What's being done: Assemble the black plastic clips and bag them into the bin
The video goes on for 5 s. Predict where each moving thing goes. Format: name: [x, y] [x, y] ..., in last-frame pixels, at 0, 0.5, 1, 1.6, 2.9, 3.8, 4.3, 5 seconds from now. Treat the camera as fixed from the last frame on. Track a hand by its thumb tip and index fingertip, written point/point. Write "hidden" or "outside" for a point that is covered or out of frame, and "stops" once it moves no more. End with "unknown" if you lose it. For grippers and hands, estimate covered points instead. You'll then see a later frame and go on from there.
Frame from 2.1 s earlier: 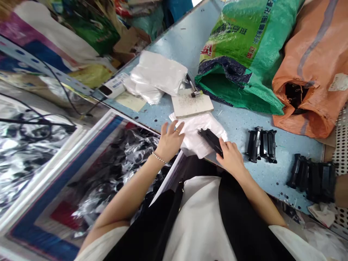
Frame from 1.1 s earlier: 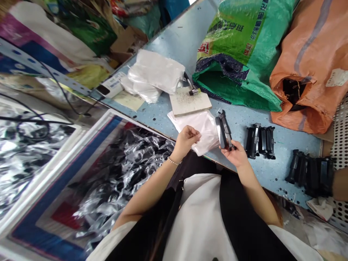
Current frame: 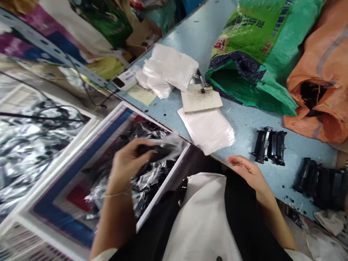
black plastic clip pair: [155, 151] [130, 141] hidden hidden hidden hidden hidden hidden
black plastic clip pair: [262, 145] [262, 146] [244, 143] [223, 144] [134, 151] hidden hidden hidden
black plastic clip pair: [273, 146] [273, 146] [273, 146] [273, 146] [272, 144] [235, 152] [221, 141] [211, 149]
clear plastic bag: [163, 149] [136, 141] hidden hidden hidden hidden hidden hidden
clear plastic bag: hidden hidden [214, 133] [216, 130] [140, 150] hidden hidden hidden
clear plastic bag: hidden hidden hidden hidden hidden [212, 133] [219, 136] [206, 143]
left hand: [153, 151]/[153, 145] [147, 132]/[141, 137] [210, 130]/[208, 131] [203, 129]/[211, 120] [124, 151]/[131, 149] [207, 133]/[205, 131] [214, 159]/[229, 152] [208, 162]/[208, 156]
right hand: [233, 166]/[228, 159] [270, 151]/[260, 143] [245, 147]/[247, 142] [231, 147]/[228, 153] [264, 150]/[270, 144] [242, 164]/[233, 162] [227, 152]/[223, 154] [218, 177]/[213, 158]

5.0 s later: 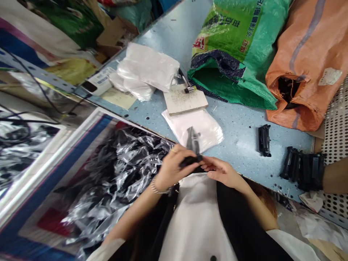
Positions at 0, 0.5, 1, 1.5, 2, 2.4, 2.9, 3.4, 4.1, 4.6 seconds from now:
black plastic clip pair: [264, 140] [255, 132] [245, 137] [210, 143] [210, 146] [206, 141] [180, 154] [106, 138] hidden hidden
clear plastic bag: hidden hidden [202, 132] [201, 129] [199, 129] [203, 132] [191, 149] [114, 139] hidden hidden
right hand: [207, 176]/[201, 157] [255, 137]/[257, 129] [247, 147]/[252, 137] [218, 151]/[210, 153] [219, 152]/[210, 154] [214, 145]/[208, 149] [215, 160]/[212, 153] [222, 149]/[220, 146] [194, 136]/[190, 127] [187, 135]/[185, 125]

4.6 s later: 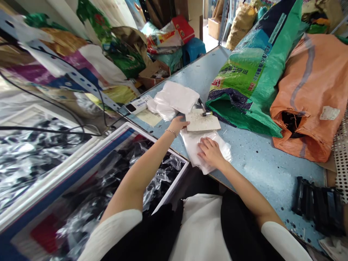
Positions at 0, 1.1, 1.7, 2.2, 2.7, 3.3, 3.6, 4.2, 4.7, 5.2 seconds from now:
green woven sack: [253, 76] [263, 73] hidden hidden [264, 74] [268, 114] stops
black plastic clip: hidden hidden hidden hidden hidden [264, 178] [260, 186] [258, 185] [257, 181] [250, 173]
left hand: [191, 121]/[188, 117] [250, 78]/[248, 82] unknown
right hand: [198, 154]/[198, 145] [259, 146]/[255, 143] unknown

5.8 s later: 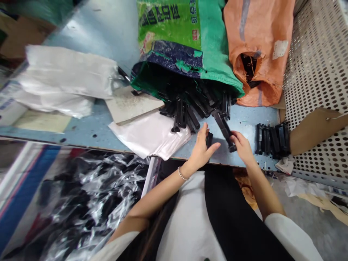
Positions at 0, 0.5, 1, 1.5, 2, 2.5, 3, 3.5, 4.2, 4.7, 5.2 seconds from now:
black plastic clip: [209, 139] [208, 143] [208, 148] [208, 148] [208, 148] hidden hidden hidden hidden hidden hidden
black plastic clip: [224, 130] [217, 138] [221, 144] [225, 149] [225, 149] [225, 149] [225, 149] [225, 149] [225, 149] hidden hidden
black plastic clip: [226, 104] [226, 104] [226, 104] [226, 104] [234, 117] [217, 144] [194, 140] [207, 145] [207, 143] hidden hidden
black plastic clip: hidden hidden hidden hidden hidden hidden hidden [207, 93] [227, 95] [208, 133] [199, 139]
right hand: [231, 135]/[227, 133] [227, 127]/[226, 137] [209, 143]/[210, 146] [231, 121]/[231, 122] [247, 122]/[246, 121] [229, 130]/[230, 133] [194, 164]/[200, 161] [213, 99]/[216, 98] [234, 96]/[231, 99] [225, 128]/[222, 131] [208, 134]/[213, 132]

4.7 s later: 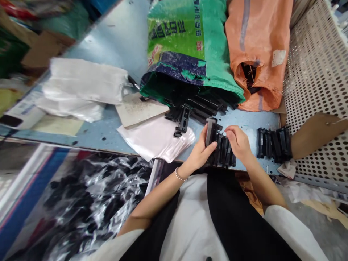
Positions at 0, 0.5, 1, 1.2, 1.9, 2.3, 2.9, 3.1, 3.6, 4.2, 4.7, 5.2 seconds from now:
black plastic clip: [210, 138] [202, 143] [200, 145] [194, 139] [195, 144] [189, 141] [189, 141] [189, 141] [189, 141] [189, 141] hidden hidden
black plastic clip: [183, 121] [183, 121] [183, 121] [183, 121] [183, 121] [181, 113] [206, 143] [205, 144] [204, 146] [202, 147] [198, 141] [193, 146]
left hand: [215, 142]/[208, 125] [207, 144]/[205, 127] [208, 149]/[202, 127] [200, 138]/[196, 122] [197, 140]/[199, 141] [189, 123]/[183, 110] [210, 145]/[210, 135] [210, 146]/[209, 135] [210, 154]/[200, 130] [207, 151]/[200, 131] [203, 142]/[199, 128] [198, 148]/[190, 132]
right hand: [226, 133]/[224, 136] [210, 138]/[215, 137] [210, 137]/[213, 140] [205, 156]/[210, 150] [199, 159]/[205, 158] [215, 145]/[213, 142] [213, 137]/[213, 132] [213, 138]/[215, 136] [212, 137]/[211, 144] [211, 134]/[212, 149] [208, 141]/[209, 150] [198, 163]/[202, 170]

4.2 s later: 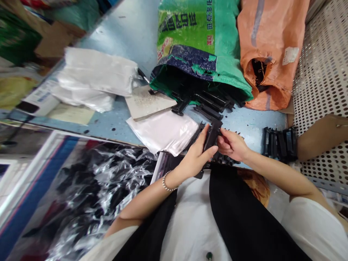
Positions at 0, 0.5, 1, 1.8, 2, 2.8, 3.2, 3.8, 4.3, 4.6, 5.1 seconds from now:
black plastic clip: [210, 142] [206, 136] [202, 140] [211, 139] [214, 136] [193, 126] [178, 123] [179, 146] [143, 160] hidden hidden
clear plastic bag: hidden hidden hidden hidden hidden [176, 131] [170, 133] [174, 132] [155, 154] hidden hidden
black plastic clip pair: hidden hidden hidden hidden hidden [192, 135] [192, 135] [192, 135] [192, 135] [203, 137] [201, 143]
left hand: [216, 145]/[208, 126] [212, 137]/[206, 123] [206, 142]/[198, 126] [206, 135]/[207, 129] [198, 140]/[199, 132] [176, 131]/[173, 133] [167, 135]/[168, 138] [169, 143]/[171, 122] [147, 181]/[155, 172] unknown
right hand: [220, 129]/[219, 145] [216, 136]/[216, 145] [204, 158]/[208, 165] [223, 155]/[223, 141] [215, 154]/[215, 150] [203, 141]/[200, 138] [189, 133]/[187, 131] [200, 150]/[188, 159] [167, 188]/[159, 175] [199, 157]/[198, 146] [210, 152]/[211, 139]

